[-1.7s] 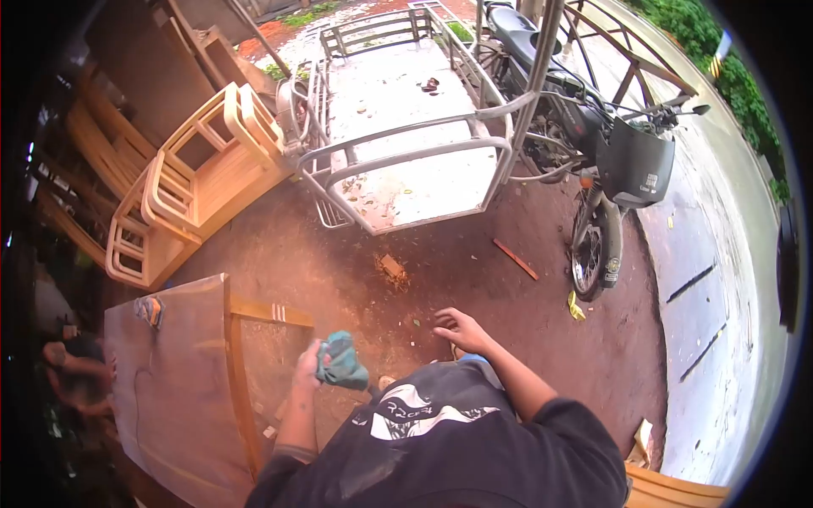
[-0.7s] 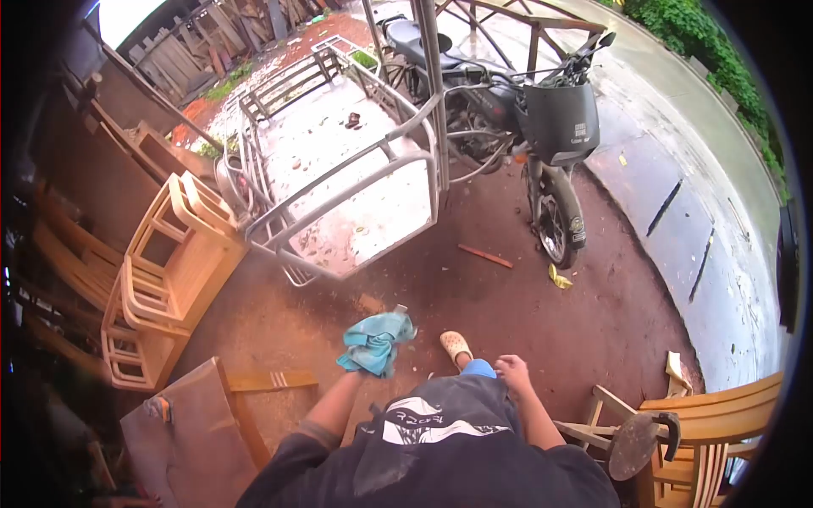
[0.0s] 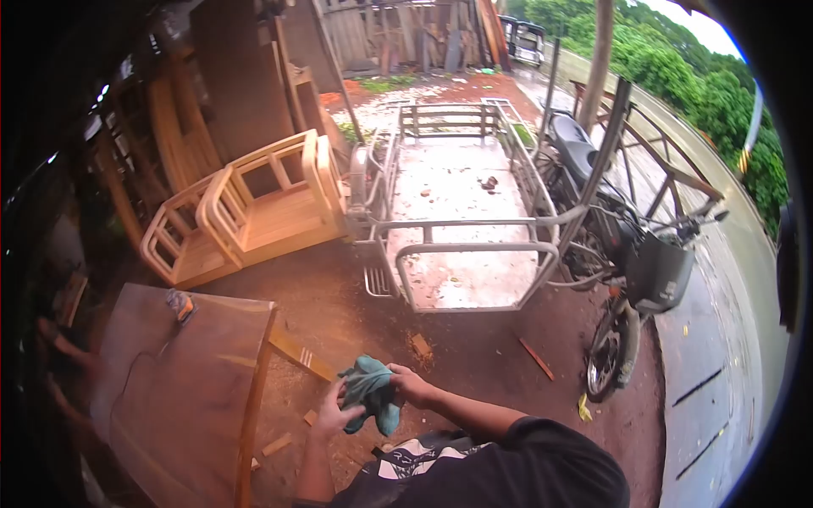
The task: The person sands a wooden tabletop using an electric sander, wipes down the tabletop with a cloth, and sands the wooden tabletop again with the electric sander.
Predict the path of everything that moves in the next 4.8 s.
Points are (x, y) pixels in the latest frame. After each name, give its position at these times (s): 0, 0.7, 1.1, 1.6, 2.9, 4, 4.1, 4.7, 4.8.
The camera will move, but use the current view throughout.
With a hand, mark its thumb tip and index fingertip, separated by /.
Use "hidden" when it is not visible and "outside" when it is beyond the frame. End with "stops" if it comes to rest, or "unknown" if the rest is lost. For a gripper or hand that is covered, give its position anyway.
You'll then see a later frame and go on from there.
teal cloth: (370, 391) (135, 371) (426, 265) (337, 449) (228, 359) (170, 476) (176, 478) (173, 400) (173, 374)
orange and gray electric sander: (180, 304) (180, 304) (180, 304) (180, 304) (180, 304) (184, 309) (185, 308) (239, 249) (245, 245)
left hand: (363, 406)/(351, 379) (132, 369)/(115, 364) (388, 323)/(381, 312) (330, 445)/(330, 448) (220, 366)/(215, 367) (179, 471)/(168, 472) (186, 472)/(174, 476) (157, 399)/(166, 400) (148, 374)/(157, 375)
right hand: (383, 384)/(371, 377) (472, 369)/(464, 354) (716, 345)/(715, 328) (619, 409)/(620, 404) (340, 162)/(347, 159) (171, 310)/(171, 289) (173, 309)/(173, 290) (242, 241)/(240, 244) (249, 236)/(246, 240)

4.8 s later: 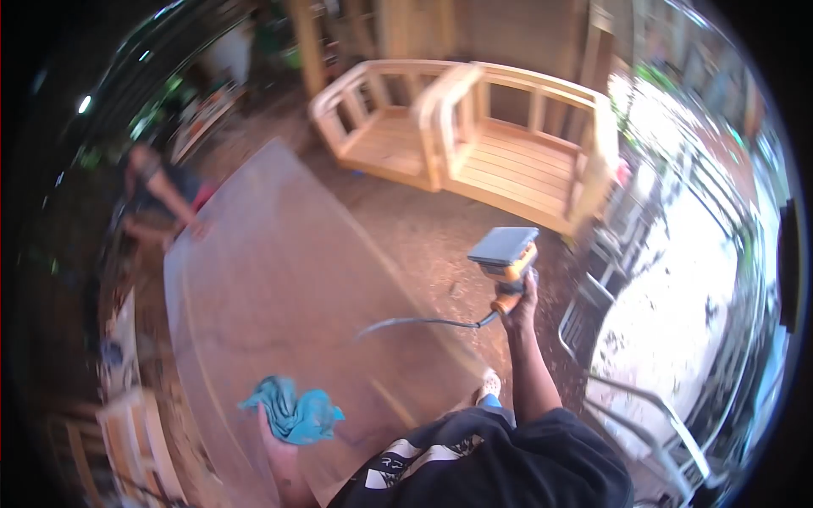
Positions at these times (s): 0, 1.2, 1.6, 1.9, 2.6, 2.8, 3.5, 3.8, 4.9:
teal cloth: (295, 411) (524, 235) (365, 135) (450, 342) (439, 368) (398, 232) (327, 122) (392, 189) (150, 160)
orange and gray electric sander: (506, 260) (549, 314) (547, 323) (534, 328) (525, 323) (535, 323) (539, 330) (536, 327) (514, 343)
left hand: (254, 406)/(267, 394) (447, 284)/(451, 270) (331, 155)/(325, 138) (449, 322)/(461, 310) (450, 316)/(449, 314) (370, 220)/(368, 209) (281, 141)/(271, 122) (420, 273)/(424, 253) (230, 228)/(213, 209)
right hand: (530, 273)/(516, 262) (572, 325)/(561, 312) (569, 336)/(558, 326) (553, 335)/(553, 323) (552, 328)/(540, 321) (557, 333)/(546, 325) (562, 341)/(550, 332) (560, 338)/(547, 329) (540, 347)/(527, 341)

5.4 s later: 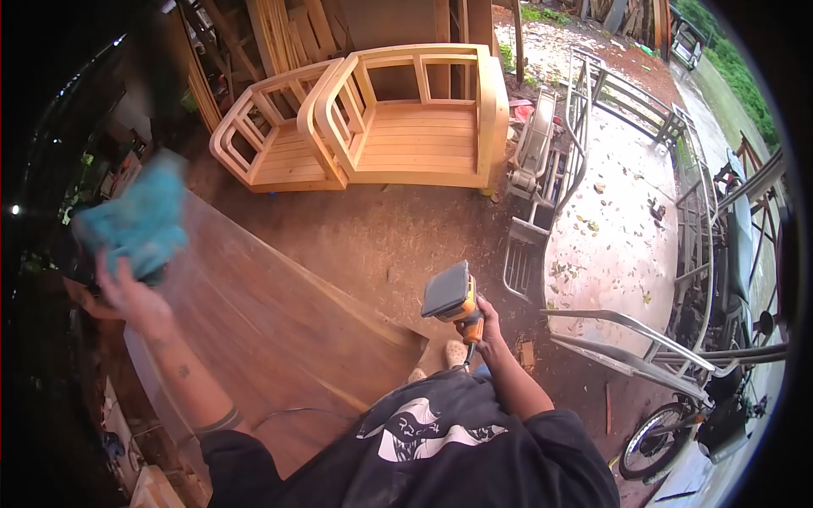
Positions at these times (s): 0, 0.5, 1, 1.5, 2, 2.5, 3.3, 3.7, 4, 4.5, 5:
teal cloth: (137, 222) (221, 260) (326, 373) (304, 422) (331, 353) (363, 334) (330, 310) (334, 279) (340, 279) stops
orange and gray electric sander: (453, 297) (449, 303) (450, 289) (442, 280) (417, 294) (418, 305) (418, 308) (411, 321) (413, 323) (417, 318) (414, 312)
left hand: (128, 258)/(121, 244) (192, 269)/(192, 259) (306, 351)/(313, 337) (280, 432)/(271, 418) (332, 370)/(333, 359) (376, 333)/(375, 337) (347, 314)/(344, 311) (358, 307)/(350, 304) (358, 308)/(352, 306) (394, 331)/(354, 300) (380, 310)/(350, 295)
right hand: (479, 297)/(466, 295) (478, 299)/(463, 297) (477, 286)/(460, 283) (444, 263)/(420, 263) (417, 269)/(391, 272) (411, 292)/(387, 281) (401, 278)/(381, 281) (422, 292)/(385, 278) (423, 293)/(387, 281) (405, 278)/(381, 285) (416, 280)/(388, 279)

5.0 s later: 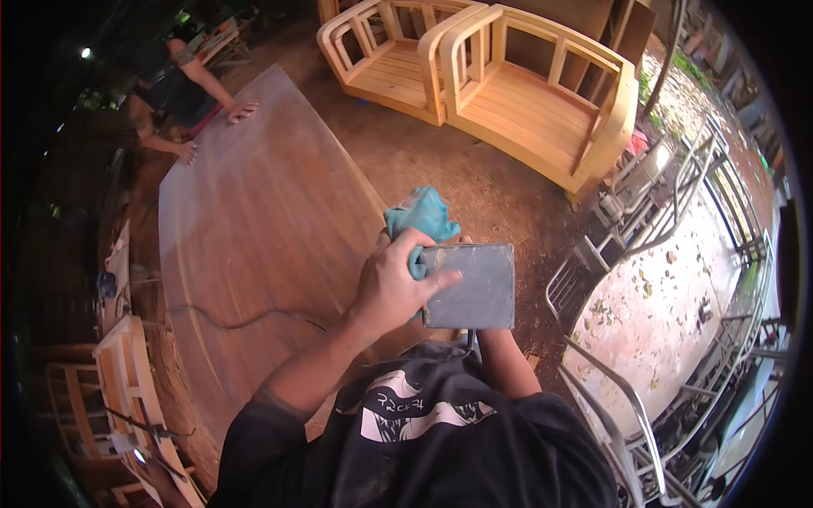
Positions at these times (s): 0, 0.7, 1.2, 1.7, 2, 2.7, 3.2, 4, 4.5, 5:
teal cloth: (422, 220) (282, 444) (254, 443) (236, 452) (240, 460) (245, 424) (558, 439) (648, 446) (655, 436) hidden
orange and gray electric sander: (469, 287) (379, 274) (366, 304) (398, 271) (374, 291) (372, 289) (372, 289) (381, 290) (378, 286) (432, 312)
left hand: (447, 277)/(422, 244) (261, 438)/(256, 438) (259, 439)/(254, 438) (247, 457)/(232, 445) (239, 462)/(224, 451) (227, 443)/(214, 414) (404, 376)/(386, 331) (390, 282)/(361, 262) (386, 285)/(357, 264) (446, 304)/(418, 284)
right hand: (490, 258)/(461, 241) (380, 274)/(383, 239) (349, 290)/(350, 263) (377, 256)/(388, 224) (369, 272)/(375, 253) (315, 309)/(344, 268) (552, 451)/(566, 427) (646, 466)/(681, 455) (613, 305)/(637, 257) (593, 288)/(596, 289)

